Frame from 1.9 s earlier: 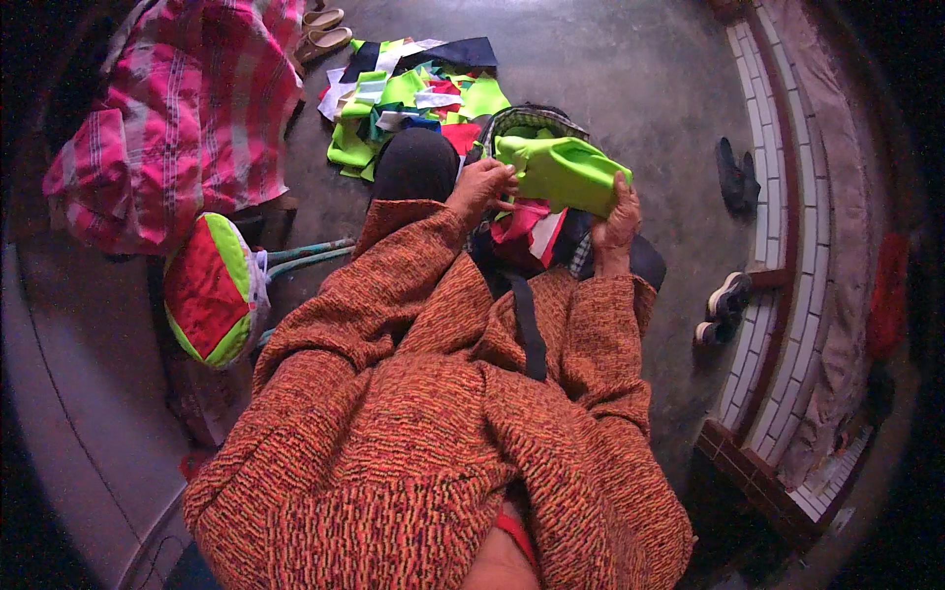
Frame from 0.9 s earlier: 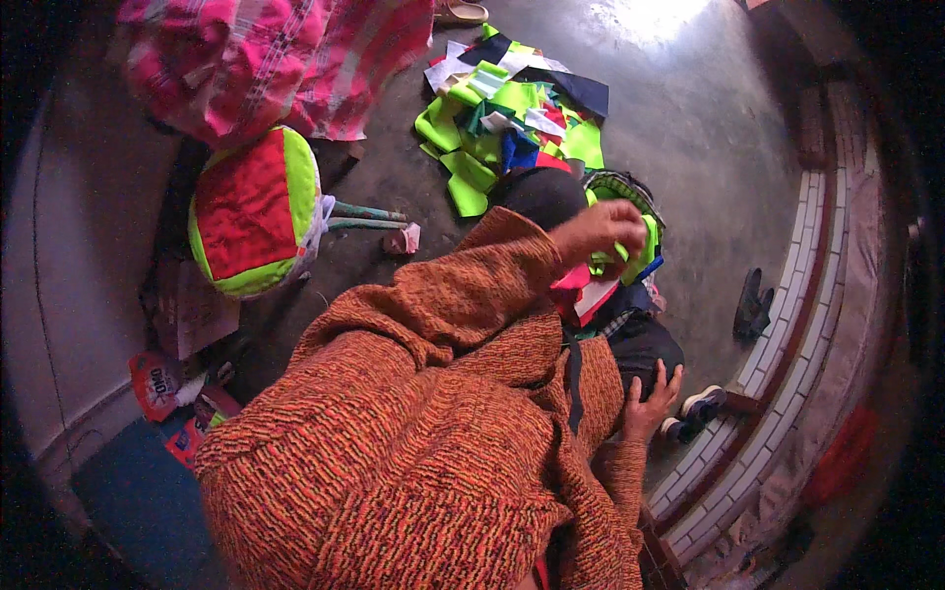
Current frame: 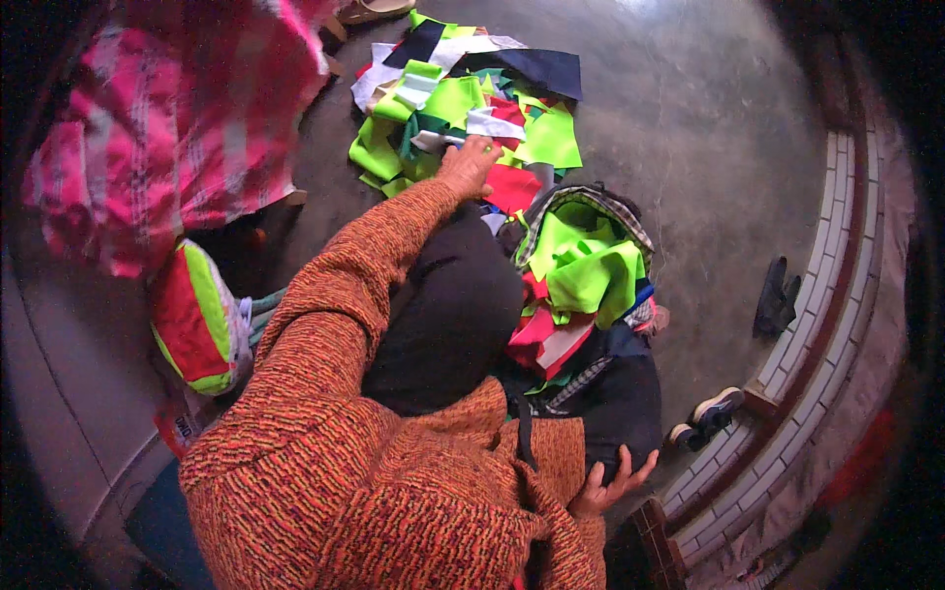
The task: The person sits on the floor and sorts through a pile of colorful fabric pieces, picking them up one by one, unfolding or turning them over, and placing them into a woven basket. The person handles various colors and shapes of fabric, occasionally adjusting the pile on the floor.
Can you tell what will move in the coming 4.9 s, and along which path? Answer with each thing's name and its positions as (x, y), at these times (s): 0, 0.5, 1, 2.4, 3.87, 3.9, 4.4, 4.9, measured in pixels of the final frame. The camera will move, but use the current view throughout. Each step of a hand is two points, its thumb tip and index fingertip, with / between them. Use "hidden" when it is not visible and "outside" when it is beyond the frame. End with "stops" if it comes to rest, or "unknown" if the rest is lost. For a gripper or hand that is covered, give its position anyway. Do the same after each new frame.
small red fabric piece: hidden hidden hidden hidden (498, 491) (498, 491) (509, 511) (506, 544)
large pink-red fabric piece: (511, 187) (526, 192) (528, 160) (319, 542) (651, 426) (652, 421) (633, 415) (573, 428)
grey fabric scrap: hidden hidden hidden (182, 258) (551, 214) (549, 213) (576, 256) (591, 297)
white fabric scrap: hidden hidden hidden hidden (655, 560) (661, 545) (652, 490) (536, 505)
neon green and red fabric bunch: (549, 137) (549, 137) (534, 126) (531, 392) (630, 353) (630, 352) (599, 358) (527, 407)
left hand: (487, 194)/(501, 154) (512, 193)/(539, 163) (499, 152)/(499, 144) (211, 425)/(311, 243) (542, 280)/(556, 279) (544, 279)/(560, 278) (549, 312)/(565, 284) (549, 353)/(579, 323)
right hand: (605, 465)/(625, 450) (601, 478)/(623, 468) (601, 469)/(619, 457) (586, 437)/(651, 414) (686, 419)/(699, 398) (686, 417)/(699, 396) (673, 393)/(685, 372) (603, 398)/(601, 358)

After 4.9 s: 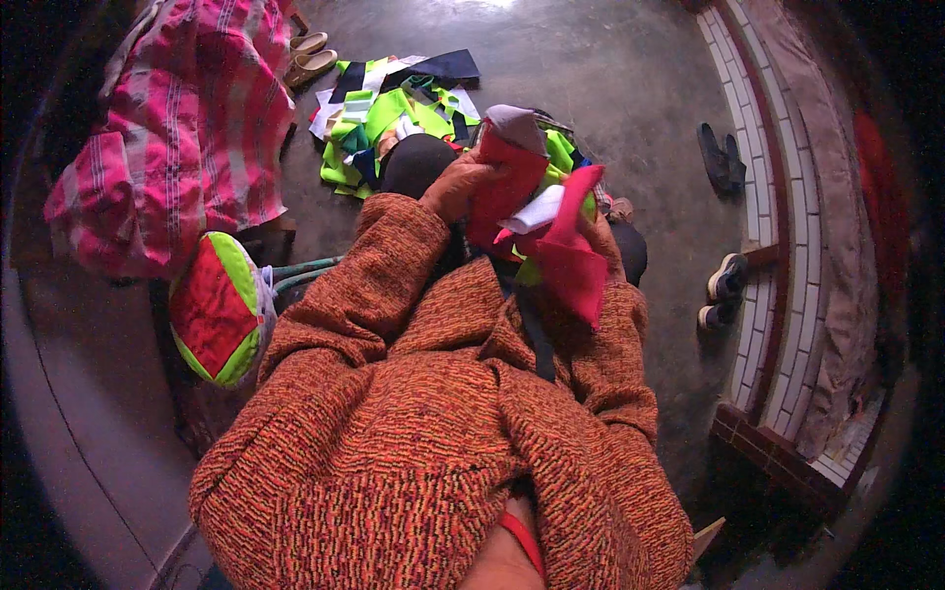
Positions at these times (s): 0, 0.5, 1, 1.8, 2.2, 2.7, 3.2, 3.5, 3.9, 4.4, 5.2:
small red fabric piece: (505, 180) (492, 169) (498, 167) (480, 158) (480, 159) (509, 222) (509, 222) (509, 222) (509, 222) (509, 222) hidden
large pink-red fabric piece: (570, 251) (584, 251) (569, 242) (577, 228) (578, 225) (578, 221) (579, 216) (560, 211) (559, 198) (543, 176) (523, 209)
grey fabric scrap: (512, 125) (490, 104) (534, 130) hidden hidden hidden hidden hidden hidden hidden hidden
white fabric scrap: (534, 211) (553, 200) (534, 210) (530, 188) (498, 185) (498, 185) hidden hidden hidden hidden hidden
neon green and red fabric bunch: (529, 268) (529, 250) (526, 257) (533, 247) (559, 230) (592, 209) (625, 188) (608, 190) (636, 203) (628, 195) (596, 191)
left hand: (504, 170)/(518, 152) (483, 138)/(501, 143) (479, 137)/(498, 150) (460, 133)/(477, 142) (459, 130)/(479, 142) (483, 138)/(486, 141) (540, 207)/(548, 188) (519, 194)/(521, 180) (496, 160)/(489, 153) (480, 149)/(477, 149) (534, 195)/(526, 174)
right hand: (574, 206)/(560, 192) (583, 209)/(573, 190) (574, 213)/(571, 190) (605, 202)/(602, 183) unknown

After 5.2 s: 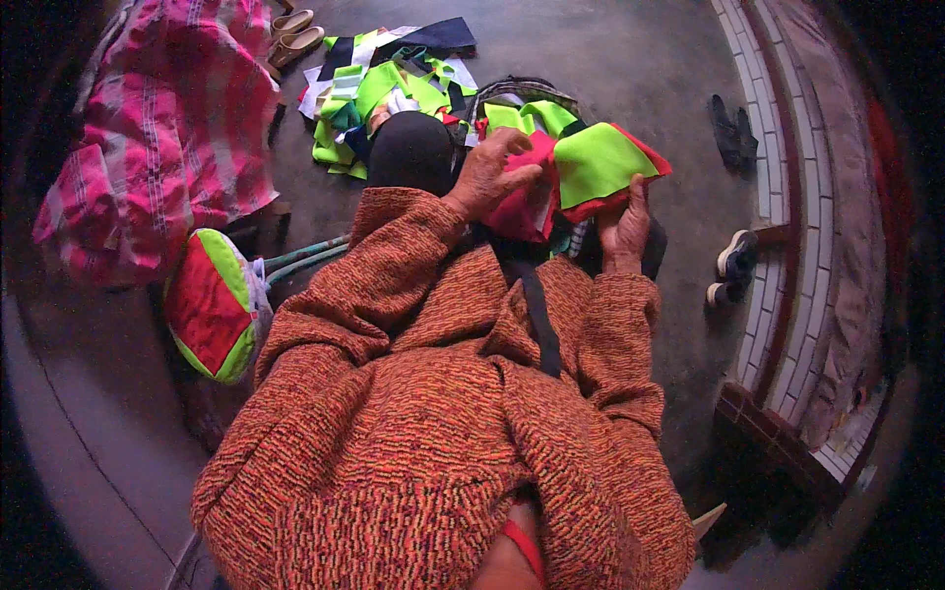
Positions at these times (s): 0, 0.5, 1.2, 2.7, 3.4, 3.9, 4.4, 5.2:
large pink-red fabric piece: (524, 195) (505, 239) stops
neon green and red fabric bunch: (604, 167) (556, 162) (545, 171) (544, 165) (519, 156) (532, 170) (527, 167) (521, 158)
left hand: (537, 172)/(528, 149) (552, 189)/(545, 161) (546, 185)/(550, 178) (527, 163)/(536, 168) (528, 165)/(532, 157) (542, 186)/(544, 185) (531, 184)/(536, 175) (499, 136)/(507, 130)
right hand: (641, 177)/(634, 159) (565, 195)/(567, 162) (555, 193)/(559, 170) (544, 209)/(549, 202) (562, 177)/(549, 177) (552, 190)/(554, 178) (558, 179)/(547, 179) (568, 193)/(584, 153)

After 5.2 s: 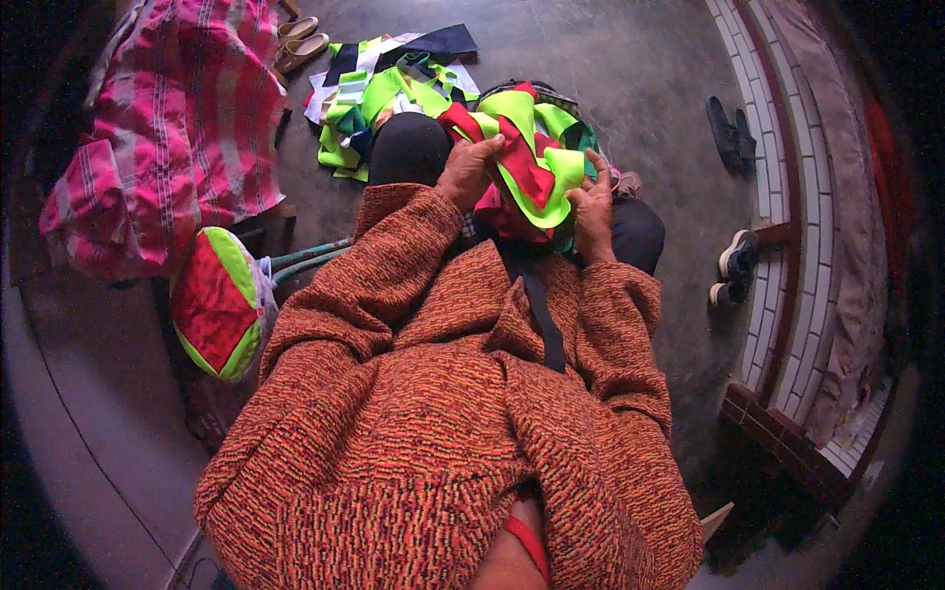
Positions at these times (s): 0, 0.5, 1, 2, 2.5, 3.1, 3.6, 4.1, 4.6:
dark green fabric scrap: (588, 145) (588, 145) (588, 145) (588, 145) (588, 145) (582, 144) (609, 140) (567, 159) (567, 159)
left hand: (501, 136)/(509, 130) (490, 138)/(503, 131) (478, 132)/(492, 131) (502, 167)/(492, 154) (518, 177)/(519, 168) (537, 188)/(537, 184) (537, 185)/(536, 179) (530, 178)/(531, 175) (538, 153)/(539, 148)
right hand: (569, 191)/(584, 153) (531, 197)/(535, 185) (564, 191)/(569, 187) (628, 186)/(645, 176) (589, 188)/(594, 174) (568, 197)/(577, 178) (591, 159)/(614, 150) (609, 203)/(622, 173) (620, 258)/(624, 236)

